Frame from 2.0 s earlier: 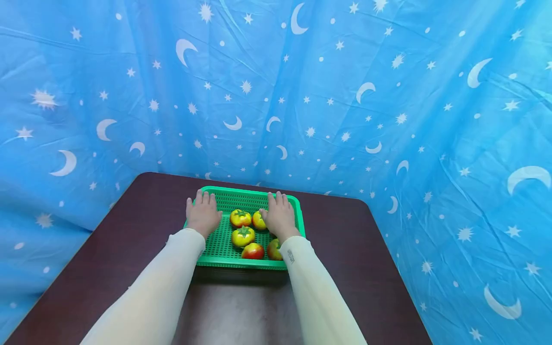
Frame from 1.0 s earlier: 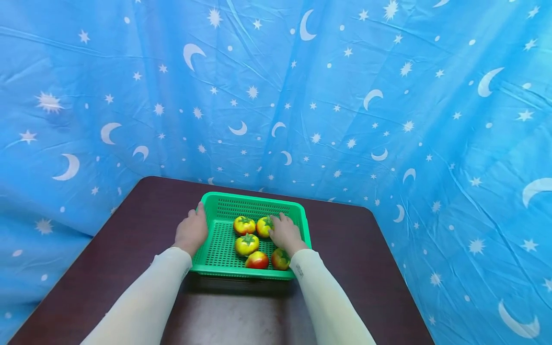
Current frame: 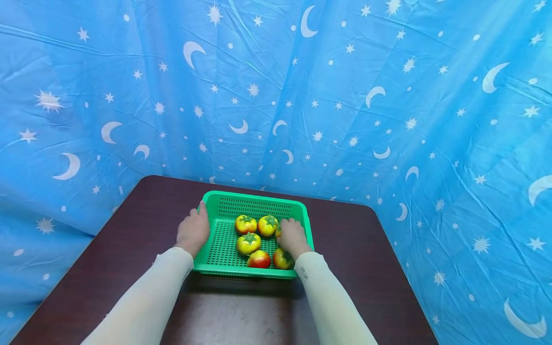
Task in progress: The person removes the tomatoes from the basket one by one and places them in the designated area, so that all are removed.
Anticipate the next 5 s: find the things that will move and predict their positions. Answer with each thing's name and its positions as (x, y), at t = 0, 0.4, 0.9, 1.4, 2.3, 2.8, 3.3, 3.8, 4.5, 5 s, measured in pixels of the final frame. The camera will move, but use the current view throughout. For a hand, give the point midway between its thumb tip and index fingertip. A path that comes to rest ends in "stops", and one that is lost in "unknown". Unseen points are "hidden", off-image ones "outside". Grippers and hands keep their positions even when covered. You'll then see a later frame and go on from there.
yellow-red tomato: (284, 233) (284, 217) (304, 199) (317, 202) (318, 222) (316, 229) stops
right hand: (273, 232) (275, 215) (295, 197) (309, 200) (311, 222) (308, 228) (308, 228) (310, 220) (288, 188) (266, 190)

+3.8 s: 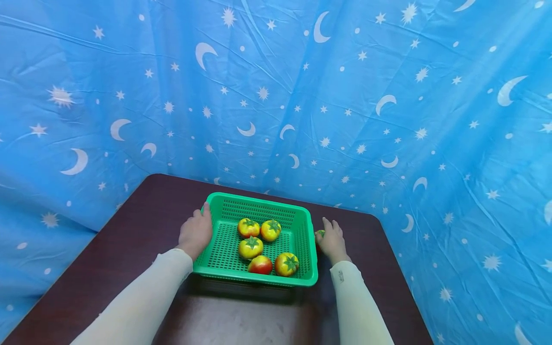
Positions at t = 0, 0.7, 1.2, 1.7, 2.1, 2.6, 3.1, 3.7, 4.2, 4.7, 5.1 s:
right hand: (314, 226) (294, 193) (271, 194) (254, 200) (249, 204) (244, 216) (239, 231) (236, 239) (241, 232) (258, 229) (259, 229)

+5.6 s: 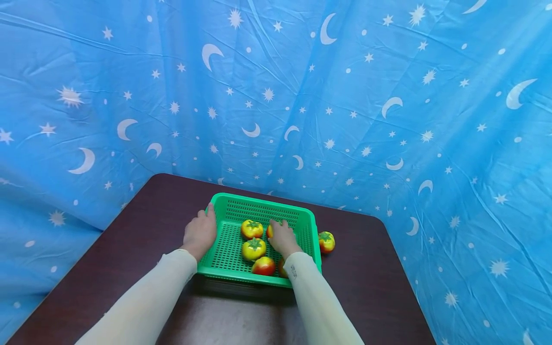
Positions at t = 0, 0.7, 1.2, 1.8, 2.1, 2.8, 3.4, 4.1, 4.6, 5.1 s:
yellow-red tomato: (275, 231) (280, 220) (289, 205) (307, 203) (318, 204) (342, 216) (353, 227) (350, 235) (348, 237) (345, 240)
right hand: (263, 230) (268, 218) (277, 204) (296, 201) (306, 202) (332, 215) (343, 226) (340, 234) (339, 236) (336, 239)

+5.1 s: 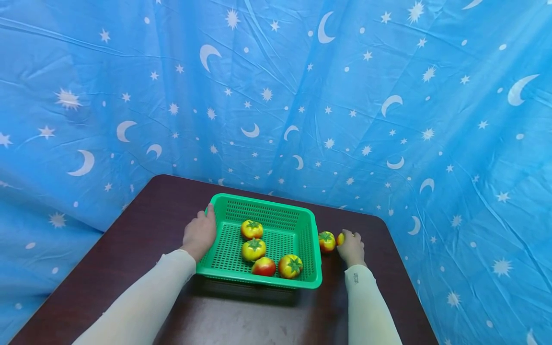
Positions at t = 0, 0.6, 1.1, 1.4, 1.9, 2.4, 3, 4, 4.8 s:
right hand: (336, 239) (334, 243) (335, 242) (337, 235) (314, 203) (284, 199) (260, 204) (246, 222) (243, 241)

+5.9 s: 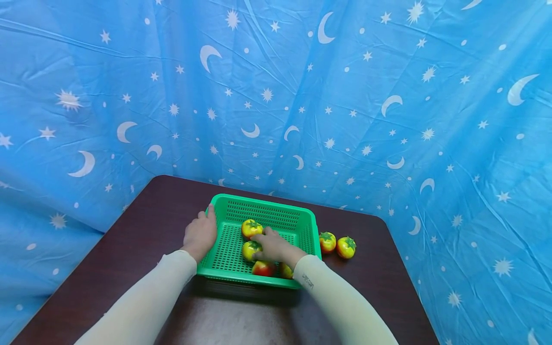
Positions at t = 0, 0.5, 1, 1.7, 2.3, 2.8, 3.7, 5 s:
yellow-red tomato: (253, 250) (252, 250) (253, 236) (280, 220) (300, 218) (312, 222) (333, 233) (334, 255)
right hand: (244, 249) (241, 251) (244, 237) (271, 219) (292, 216) (304, 220) (327, 231) (327, 255)

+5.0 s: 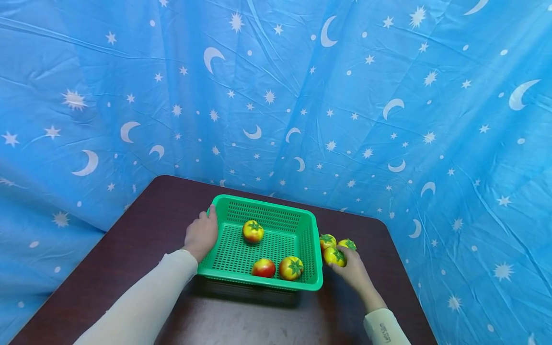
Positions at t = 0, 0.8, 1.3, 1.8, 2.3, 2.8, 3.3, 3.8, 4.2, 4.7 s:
right hand: (328, 257) (322, 260) (319, 263) (320, 263) (323, 260) (327, 237) (298, 216) (272, 213) (264, 214) (256, 217)

